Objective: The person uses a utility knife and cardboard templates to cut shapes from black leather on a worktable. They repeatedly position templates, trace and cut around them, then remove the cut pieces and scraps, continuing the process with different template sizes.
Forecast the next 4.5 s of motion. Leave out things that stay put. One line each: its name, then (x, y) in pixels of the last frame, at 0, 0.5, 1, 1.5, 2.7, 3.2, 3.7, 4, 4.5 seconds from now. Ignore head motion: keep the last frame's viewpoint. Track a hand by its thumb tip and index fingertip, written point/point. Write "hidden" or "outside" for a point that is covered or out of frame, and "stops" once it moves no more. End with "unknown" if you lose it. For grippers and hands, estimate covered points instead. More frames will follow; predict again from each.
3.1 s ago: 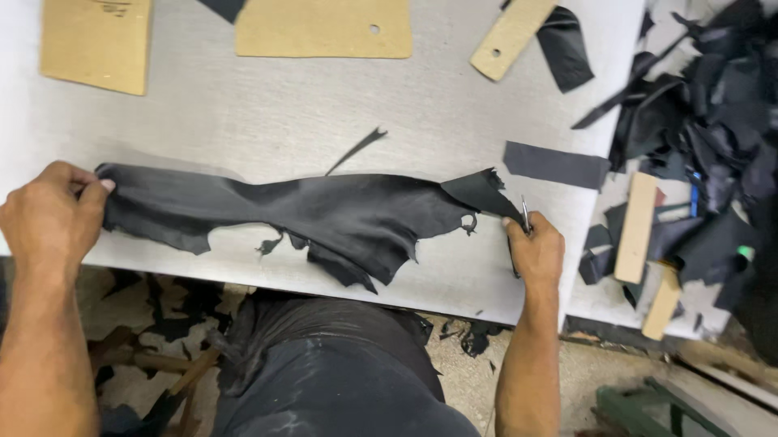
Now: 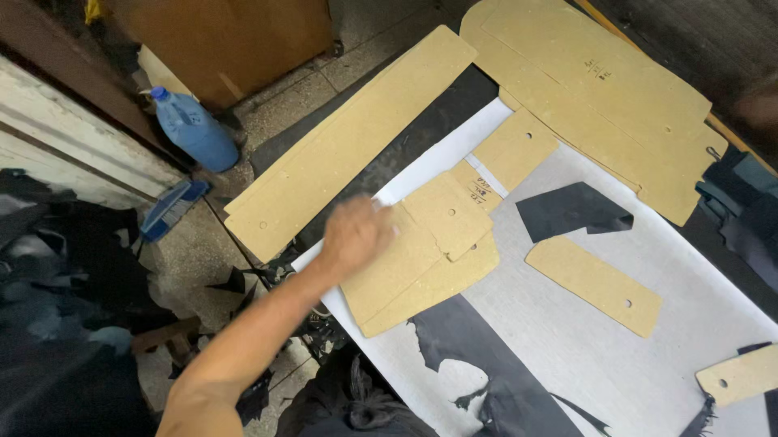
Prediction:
large ragged black leather piece: (498, 370) (498, 370) outside outside (539, 402) stops
wide rectangular cardboard template: (593, 285) (593, 285) (593, 285) (604, 283) outside stops
long cardboard template: (350, 143) (356, 87) (361, 143) hidden hidden hidden (347, 186) stops
small forked leather sliver: (583, 415) (583, 415) (583, 415) (583, 415) (583, 415) (583, 415) (583, 415) (590, 419) outside
left hand: (390, 230)/(385, 210) (306, 128)/(311, 113) (358, 191)/(347, 178) (566, 282)/(564, 242) (506, 407)/(512, 376) outside outside outside outside

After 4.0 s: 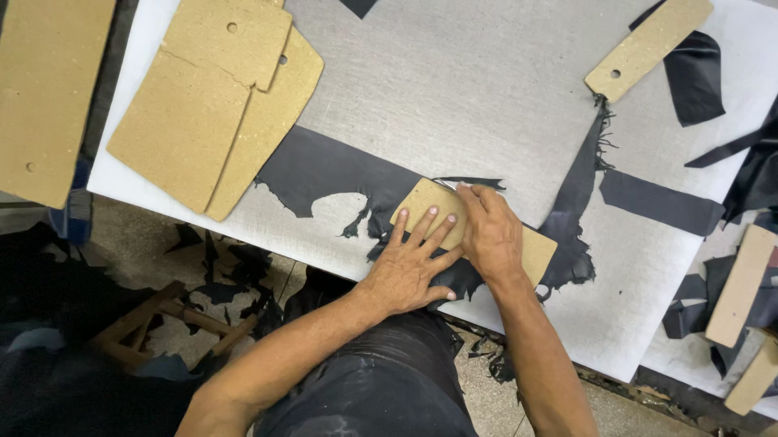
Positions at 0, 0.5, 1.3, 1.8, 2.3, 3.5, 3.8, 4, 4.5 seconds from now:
metal utility knife: (591, 230) (692, 144) (480, 213) (548, 272) (515, 344) (423, 227) (423, 222) (400, 245) hidden
wide rectangular cardboard template: (468, 231) (471, 233) (457, 232) (462, 236) (466, 238) (485, 244) (486, 246) stops
small forked leather sliver: (474, 181) (656, 146) hidden hidden hidden hidden hidden hidden hidden
left hand: (455, 300)/(463, 247) (454, 297)/(465, 245) (452, 299)/(463, 251) (505, 289)/(540, 263) (512, 280)/(532, 269) (495, 233)/(476, 219) (490, 229)/(471, 217) (477, 225)/(479, 230) (425, 214)/(492, 233)
right hand: (472, 209)/(461, 184) (663, 154)/(686, 147) (510, 249)/(501, 221) (540, 293)/(554, 273) (507, 365)/(523, 344) (413, 236)/(429, 220) (418, 207)/(431, 202) (394, 247)/(405, 234) (424, 267)/(412, 239)

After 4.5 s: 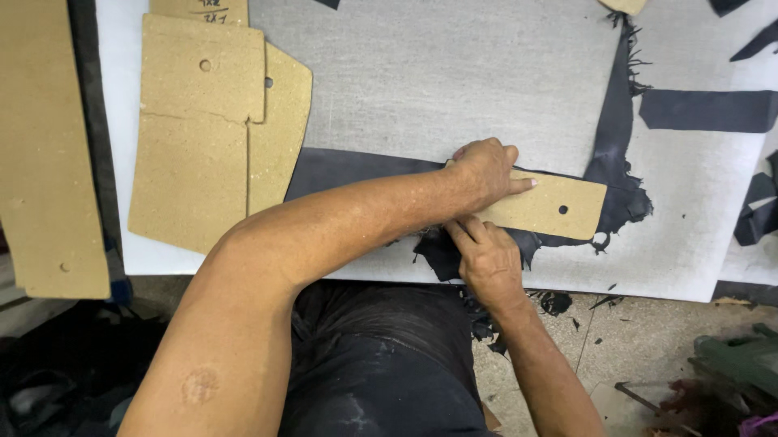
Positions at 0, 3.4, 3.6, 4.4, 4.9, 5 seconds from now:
metal utility knife: hidden (528, 331) (535, 333) (710, 289) (680, 186) (691, 219)
wide rectangular cardboard template: (531, 203) hidden hidden (545, 74) stops
black leather rectangle: hidden hidden (544, 161) (629, 195) (612, 198) (620, 203)
cut black leather panel: hidden hidden hidden (533, 188) (604, 204) (622, 206)
right hand: (469, 243)/(450, 219) (531, 334)/(527, 334) (538, 333)/(533, 334) (700, 278)/(714, 269) (658, 205)/(678, 203) (672, 217)/(685, 204)

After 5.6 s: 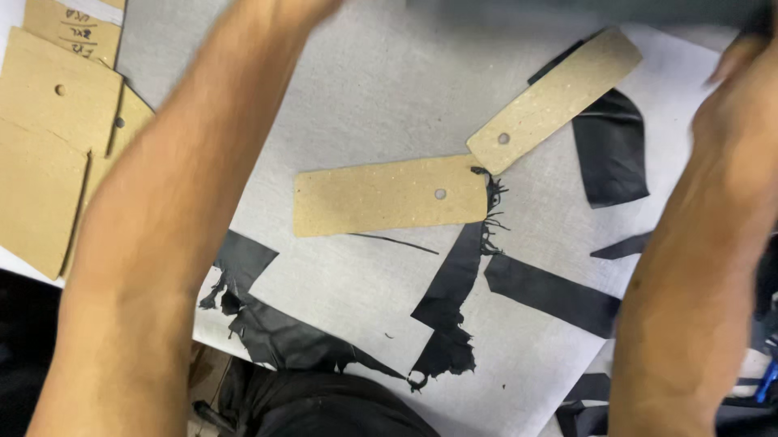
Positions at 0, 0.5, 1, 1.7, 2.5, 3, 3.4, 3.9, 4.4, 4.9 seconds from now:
metal utility knife: (542, 359) (553, 337) (445, 377) outside (474, 411) (423, 328) (560, 392) (511, 378) (501, 382) (513, 395)
large ragged black leather piece: (261, 310) (261, 310) (261, 310) (261, 310) (283, 310) (266, 265) (358, 285) (317, 322) (370, 324) (392, 288)
wide rectangular cardboard template: (389, 195) (404, 193) (370, 170) outside hidden hidden hidden hidden hidden hidden
right hand: (704, 41)/(766, 11) (524, 312)/(526, 301) (437, 379)/(441, 366) outside (459, 406)/(465, 393) (401, 334)/(433, 332) (525, 381)/(537, 399) (486, 371)/(528, 375) (491, 388)/(499, 397) (509, 397)/(519, 405)

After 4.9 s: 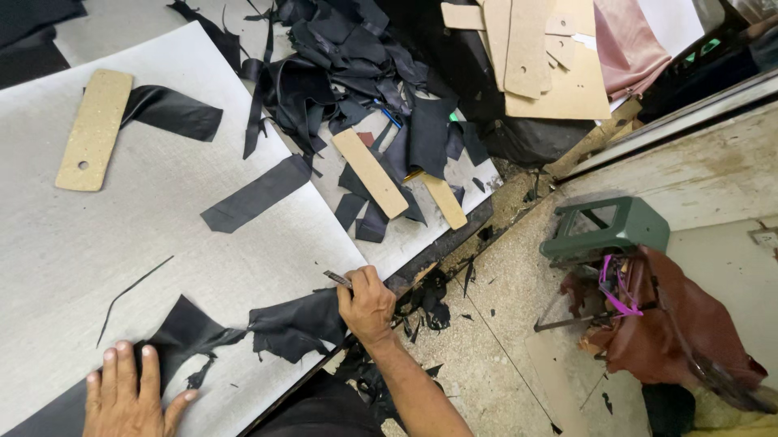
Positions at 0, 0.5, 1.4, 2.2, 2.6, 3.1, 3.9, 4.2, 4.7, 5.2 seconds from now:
metal utility knife: (339, 279) (340, 277) (296, 245) (307, 244) (308, 246) (315, 241) (316, 244) (301, 245) (284, 256) (269, 264)
large ragged black leather piece: (188, 334) (213, 328) (169, 363) (186, 369) (194, 371) (204, 366) (179, 387) stops
left hand: (194, 388)/(148, 351) (241, 366)/(206, 311) (260, 411)/(266, 320) (279, 363)/(280, 317) (266, 342)/(271, 333) (267, 337)/(264, 329) (243, 380)/(216, 307) (280, 372)/(261, 294) (159, 313)/(105, 262) (112, 155)/(62, 150)
right hand: (341, 283)/(348, 278) (342, 288)/(348, 282) (298, 249)/(308, 248) (310, 247)/(320, 248) (311, 247)/(320, 249) (310, 240)/(322, 244) (313, 244)/(323, 248) (306, 247)/(315, 249) (291, 255)/(297, 257) (280, 264)/(288, 265)

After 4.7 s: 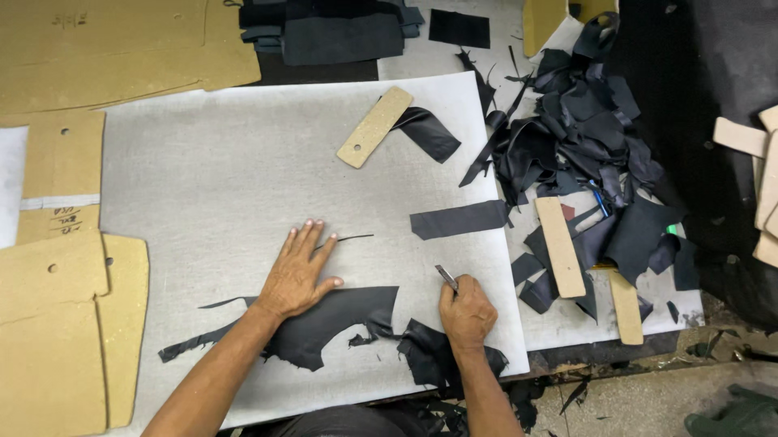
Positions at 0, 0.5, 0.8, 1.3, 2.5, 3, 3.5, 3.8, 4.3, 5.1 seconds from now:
metal utility knife: (447, 279) (437, 280) (438, 279) (460, 275) (403, 311) (399, 300) (395, 302) (395, 304) (399, 379) (301, 333)
narrow rounded cardboard template: (374, 126) (377, 120) (348, 142) (320, 310) (323, 305) (325, 308) (321, 309) (322, 309) (343, 306) (330, 308)
left hand: (355, 276)/(343, 222) (377, 150)/(353, 136) (348, 173)/(323, 146) (287, 332)/(293, 297) (346, 338)/(355, 307) (358, 329)/(377, 300) (358, 331)/(381, 303) (354, 332)/(380, 305) (340, 304)/(357, 304) (348, 304)/(326, 298)
right hand: (453, 282)/(457, 286) (444, 285)/(451, 289) (446, 285)/(453, 288) (459, 278)/(466, 284) (405, 330)/(410, 309) (400, 324)/(404, 302) (396, 324)/(401, 303) (391, 334)/(401, 312) (392, 399)/(402, 374) (299, 351)/(307, 326)

